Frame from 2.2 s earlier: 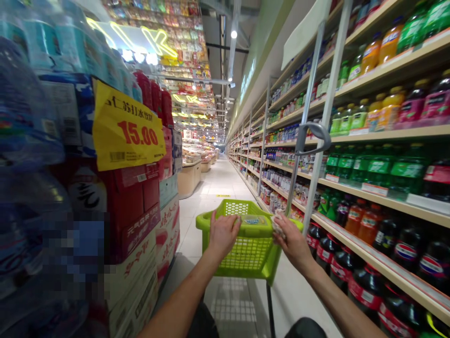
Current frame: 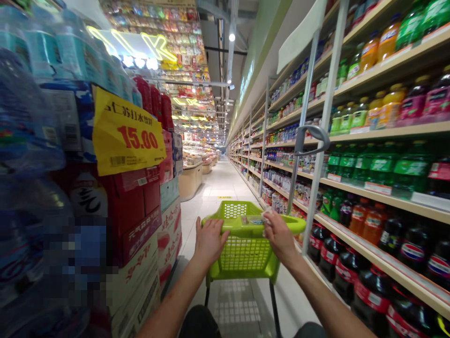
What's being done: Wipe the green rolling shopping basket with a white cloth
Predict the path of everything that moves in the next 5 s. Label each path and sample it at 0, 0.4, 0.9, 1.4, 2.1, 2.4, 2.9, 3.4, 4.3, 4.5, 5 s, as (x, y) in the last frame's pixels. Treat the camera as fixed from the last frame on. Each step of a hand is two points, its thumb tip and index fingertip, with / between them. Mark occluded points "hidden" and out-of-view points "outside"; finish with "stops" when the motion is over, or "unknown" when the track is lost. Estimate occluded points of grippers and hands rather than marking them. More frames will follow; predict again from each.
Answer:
green rolling shopping basket: (244, 240) (246, 239) (257, 241) (254, 242) (247, 244) (252, 250) (253, 252) (254, 247) (255, 250) (259, 249) (262, 253)
white cloth: (266, 219) (285, 221) (276, 217) (296, 221) (290, 224) (289, 228) (326, 227) (327, 229) (267, 235) (257, 275) (205, 275)
left hand: (227, 230)/(226, 223) (227, 226)/(227, 228) (265, 241)/(264, 235) (281, 246)/(272, 233) (275, 246)/(262, 231) (257, 263)/(251, 237) (264, 270)/(262, 240) (255, 268)/(255, 240) (230, 270)/(232, 243) (217, 269)/(220, 243) (187, 268)/(198, 245)
right hand: (270, 226)/(264, 216) (287, 221)/(281, 214) (279, 224)/(272, 218) (304, 226)/(295, 219) (299, 236)/(289, 227) (290, 238)/(282, 230) (324, 247)/(314, 234) (330, 253)/(318, 238) (277, 263)/(265, 254) (263, 280)/(252, 276) (207, 284)/(203, 281)

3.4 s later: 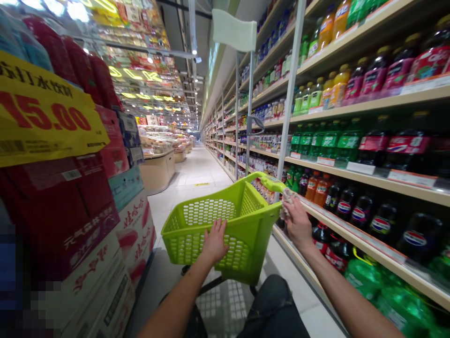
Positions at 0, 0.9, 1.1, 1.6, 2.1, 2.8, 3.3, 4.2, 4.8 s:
white cloth: (286, 202) (236, 215) (228, 252) (176, 264) (188, 244) (228, 249) (236, 229) (261, 203) (278, 211)
left hand: (225, 247)/(226, 222) (201, 255)/(203, 229) (188, 257)/(190, 231) (154, 263)/(166, 237) (164, 261)/(174, 237) (198, 248)/(208, 228) (203, 243)/(210, 228) (214, 251)/(221, 227) (212, 252)/(219, 228)
right hand: (288, 221)/(279, 211) (244, 239)/(234, 233) (233, 256)/(223, 254) (179, 272)/(174, 270) (196, 261)/(189, 258) (231, 252)/(225, 250) (244, 245)/(236, 240) (267, 224)/(259, 217) (282, 221)/(271, 212)

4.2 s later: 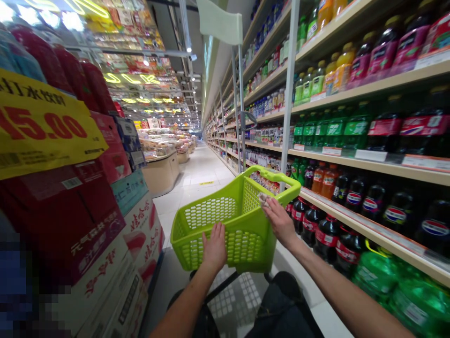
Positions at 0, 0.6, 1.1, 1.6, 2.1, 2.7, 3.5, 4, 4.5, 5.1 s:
green rolling shopping basket: (230, 225) (230, 227) (229, 227) (230, 228) (230, 230) (231, 228) (233, 226) (231, 227) (232, 235) (233, 234)
white cloth: (264, 199) (282, 206) (265, 194) (261, 197) (254, 200) (230, 219) (191, 234) (189, 237) (199, 241) (171, 248)
right hand: (271, 221)/(262, 213) (286, 216)/(275, 208) (273, 201)/(264, 198) (267, 207)/(260, 203) (257, 208)/(251, 204) (237, 223)/(227, 212) (241, 224)/(239, 216) (243, 227)/(239, 219) (241, 235)/(236, 226) (239, 233)/(236, 223)

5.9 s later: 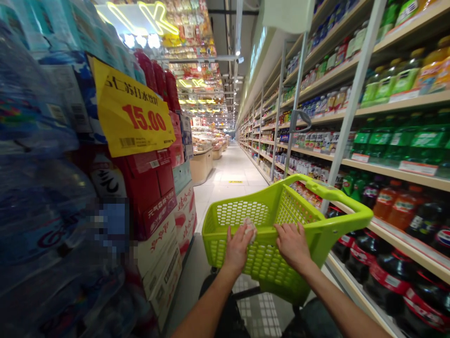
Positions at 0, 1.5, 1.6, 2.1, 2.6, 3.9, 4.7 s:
white cloth: (249, 229) (256, 228) (252, 228) (251, 228) (246, 226) (217, 226) (248, 230)
left hand: (237, 240)/(249, 230) (246, 242)/(259, 229) (240, 242)/(253, 229) (241, 239)/(254, 228) (234, 240)/(248, 227) (214, 242)/(223, 226) (233, 249)/(235, 226)
right hand: (278, 235)/(275, 225) (279, 234)/(276, 224) (279, 234)/(276, 224) (279, 234)/(275, 224) (279, 233)/(275, 223) (282, 232)/(278, 222) (256, 232)/(246, 224)

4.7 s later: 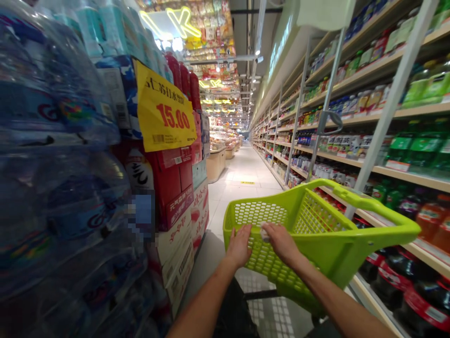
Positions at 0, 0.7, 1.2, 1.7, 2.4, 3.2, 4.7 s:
green rolling shopping basket: (302, 239) (292, 233) (292, 230) (293, 231) (296, 230) (297, 226) (290, 222)
white cloth: (264, 232) (362, 218) (367, 218) (330, 224) (319, 226) (294, 232) (294, 248)
left hand: (249, 249)/(252, 226) (252, 248)/(257, 226) (256, 249)/(260, 226) (258, 252)/(262, 228) (243, 244)/(247, 232) (264, 249)/(257, 247) (265, 251)/(274, 240)
right hand: (273, 234)/(262, 225) (364, 228)/(351, 216) (373, 224)/(356, 213) (339, 229)/(325, 219) (331, 233)/(314, 222) (303, 238)/(291, 226) (302, 255)/(291, 242)

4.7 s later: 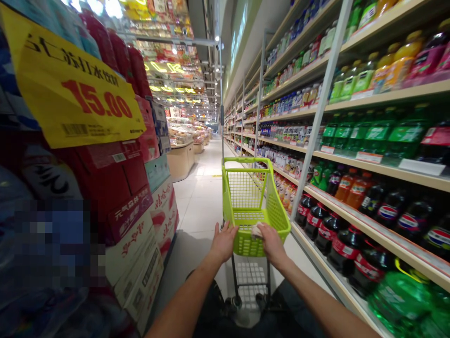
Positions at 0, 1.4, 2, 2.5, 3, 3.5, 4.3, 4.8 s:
white cloth: (257, 231) (245, 236) (250, 262) (247, 260) (258, 265) (247, 254) (241, 287) (244, 271)
left hand: (231, 241)/(239, 228) (236, 243)/(243, 247) (250, 250)/(252, 252) (243, 251)/(247, 252) unknown
right hand: (264, 235)/(254, 226) (252, 241)/(242, 231) (252, 246)/(244, 249) (249, 271)/(250, 249) (263, 245)/(261, 245) (258, 252)/(253, 249) (248, 282)/(241, 280) (249, 262)/(245, 250)

